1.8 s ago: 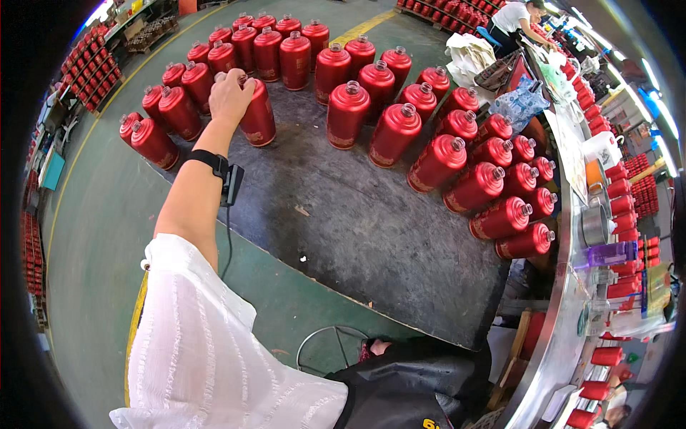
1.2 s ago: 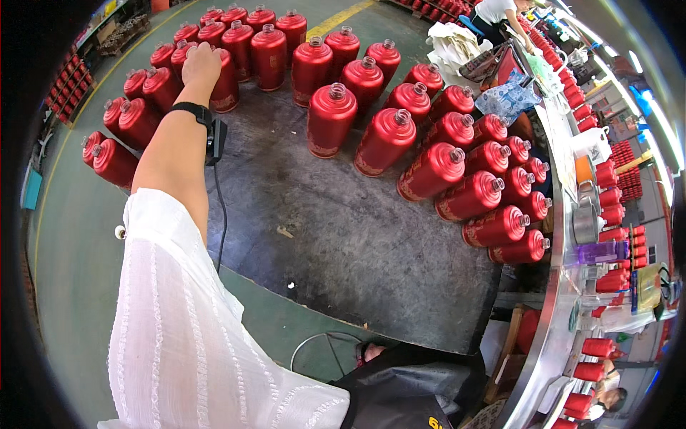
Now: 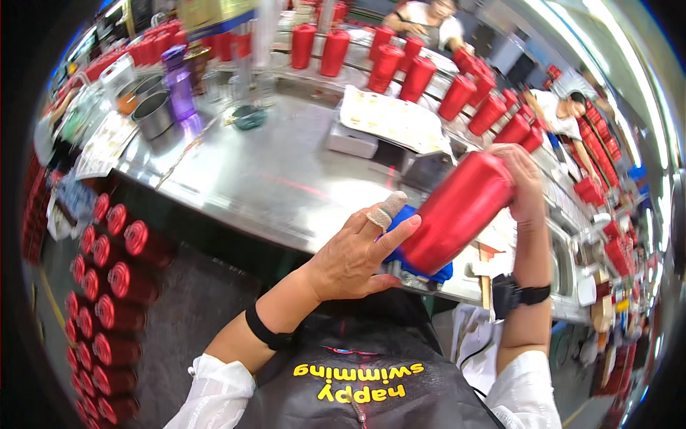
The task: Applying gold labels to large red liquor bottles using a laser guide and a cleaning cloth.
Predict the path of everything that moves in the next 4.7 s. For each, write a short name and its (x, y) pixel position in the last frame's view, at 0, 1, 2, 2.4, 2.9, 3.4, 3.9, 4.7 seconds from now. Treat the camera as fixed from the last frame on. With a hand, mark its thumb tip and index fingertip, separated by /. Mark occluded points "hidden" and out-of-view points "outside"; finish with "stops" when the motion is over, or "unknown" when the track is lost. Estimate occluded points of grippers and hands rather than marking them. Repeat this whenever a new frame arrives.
red liquor bottle: (456, 214) (420, 208) (422, 193) stops
gold character label: hidden hidden (419, 126) (417, 129) (425, 116) (435, 107) (409, 117) hidden
gold character label: hidden hidden hidden hidden (433, 140) (447, 145) (414, 143) (411, 138)
left hand: (394, 282)/(410, 220) (414, 258)/(413, 192) (407, 128)/(406, 102) (413, 113)/(410, 111) (415, 104)/(419, 104) (417, 98)/(424, 97) (393, 108)/(401, 106) (431, 186)/(430, 159)
right hand: (504, 154)/(489, 153) (433, 145)/(422, 140) (434, 127)/(439, 127) (423, 130)/(424, 135) (446, 130)/(437, 124) (450, 122)/(446, 124) (423, 129)/(425, 132) (484, 174)/(486, 177)

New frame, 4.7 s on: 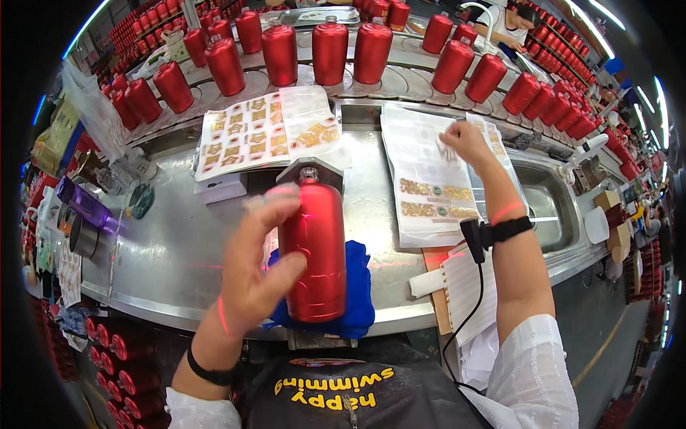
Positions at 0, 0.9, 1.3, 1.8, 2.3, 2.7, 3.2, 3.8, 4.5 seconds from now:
gold character label: hidden (316, 236) (318, 235) (316, 231) (313, 228) stops
dark green scraper: hidden hidden hidden (331, 185) (330, 181) (336, 194) (343, 210) (351, 229) (351, 234)
left hand: (303, 258)/(295, 203) (328, 311)/(287, 237) (314, 250)/(286, 202) (311, 247)/(285, 201) (304, 242)/(285, 200) (298, 240)/(283, 200) (305, 239)/(284, 200) (301, 239)/(284, 198) (305, 204)/(292, 177)
right hand: (440, 138)/(446, 141) (319, 202)/(333, 196) (311, 201)/(320, 192) (306, 194)/(318, 188) (304, 192)/(317, 184) (335, 194)/(339, 170) unknown

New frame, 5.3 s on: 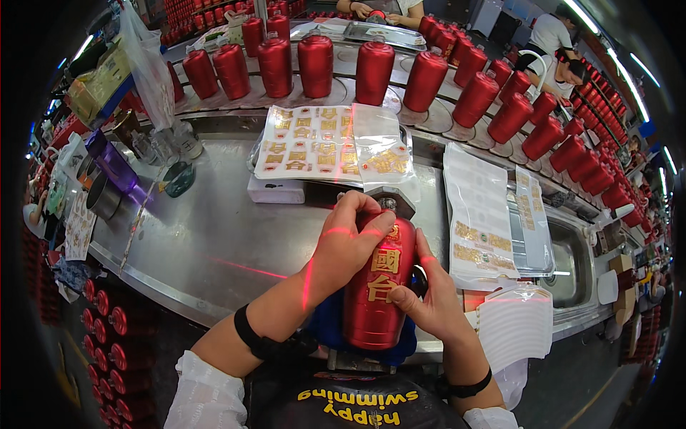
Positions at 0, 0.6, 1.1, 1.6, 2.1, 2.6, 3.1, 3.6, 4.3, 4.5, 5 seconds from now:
gold character label: (384, 266) (386, 266) (386, 265) (387, 265) (388, 269) (388, 270) (386, 265) (388, 269) (395, 274) stops
dark green scraper: (418, 282) (418, 284) (417, 287) (420, 284) (418, 290) (418, 290) (417, 289) (418, 290) (409, 259) (410, 290) (418, 287)
left hand: (384, 217)/(376, 212) (388, 237)/(375, 211) (390, 279)/(359, 209) (374, 282)/(355, 221) (381, 333)/(375, 264) (388, 271)/(401, 228) (385, 214)/(385, 196) (388, 258)/(400, 223) (374, 336)/(358, 273) (376, 336)/(356, 274) (379, 355)/(375, 292)

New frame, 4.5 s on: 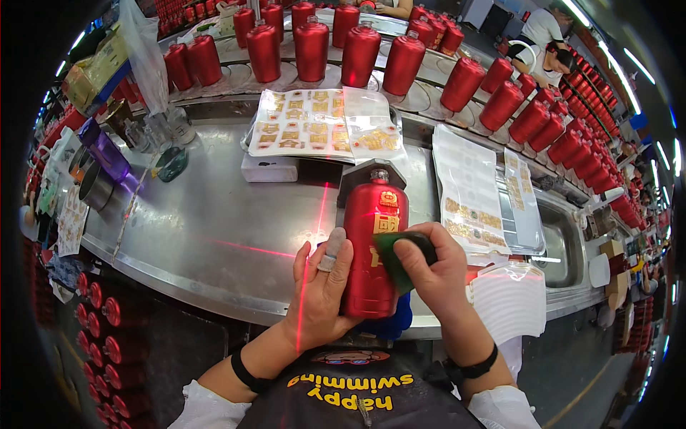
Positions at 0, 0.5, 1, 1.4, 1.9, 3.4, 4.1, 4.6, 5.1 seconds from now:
gold band label with green emblem: hidden hidden hidden hidden hidden (449, 209) (380, 283) stops
dark green scraper: (402, 255) (410, 258) (407, 257) (411, 259) (435, 197) hidden hidden hidden hidden
left hand: (370, 309)/(348, 242) (374, 326)/(368, 257) (376, 256)/(389, 208) (384, 270)/(404, 233) (359, 308)/(346, 236) (377, 251)/(359, 169) (346, 277)/(339, 286) (350, 271)/(338, 281) (348, 269)/(342, 275)
right hand: (398, 243)/(404, 236) (416, 240)/(408, 240) (413, 242)/(407, 240) (416, 241)/(411, 239) (434, 198)/(443, 188) (479, 201)/(497, 195) (423, 280)/(427, 286) stops

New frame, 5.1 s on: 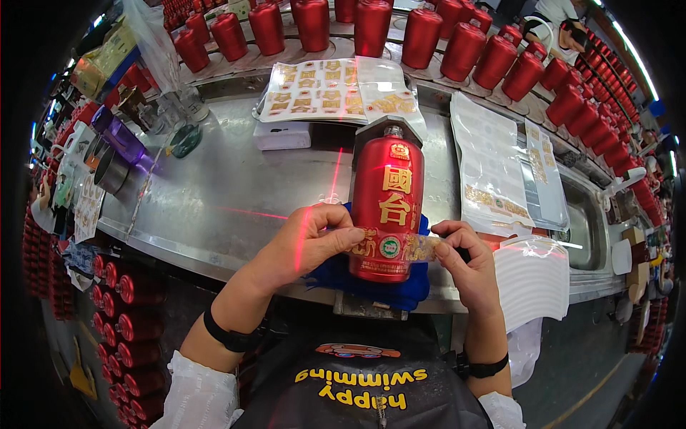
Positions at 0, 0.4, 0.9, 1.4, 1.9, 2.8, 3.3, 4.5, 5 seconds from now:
dark green scraper: hidden hidden hidden (448, 255) (412, 293) (452, 253) (451, 236) (442, 250) (434, 260)
left hand: (359, 235)/(354, 242) (360, 235)/(355, 242) (357, 234)/(353, 240) (371, 255)/(346, 197) (376, 281)/(341, 198) (383, 279)/(356, 205) (386, 281)/(350, 202) (393, 283)/(375, 209) (388, 282)/(398, 231)
right hand: (437, 247)/(441, 256) (437, 247)/(442, 256) (438, 241)/(440, 241) (454, 244)/(458, 219) (393, 304)/(392, 289) (454, 244)/(458, 222) (448, 250)/(453, 216) (449, 235)/(449, 224) (436, 246)/(435, 235)

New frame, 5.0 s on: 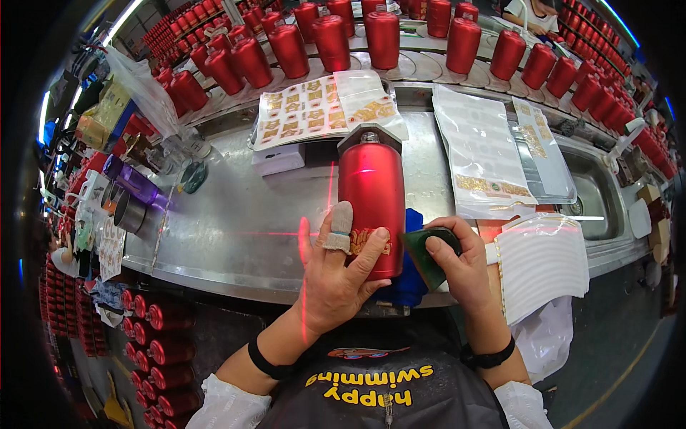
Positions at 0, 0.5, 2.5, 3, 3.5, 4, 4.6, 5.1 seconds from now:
dark green scraper: (429, 254) (419, 259) (434, 192) (426, 192) (411, 191) (420, 140) (439, 200) (432, 216)
left hand: (387, 282)/(385, 231) (388, 283)/(367, 221) (366, 274)/(341, 223) (367, 275)/(335, 216) (373, 275)/(330, 210) (373, 281)/(346, 219) (373, 219)/(386, 172) (387, 293)/(391, 239)
right hand: (427, 241)/(427, 229) (420, 247)/(416, 237) (430, 210)/(433, 187) (406, 235)/(402, 213) (405, 209)/(401, 194) (410, 152)/(414, 138) (435, 192)/(437, 187) (426, 210)/(426, 200)

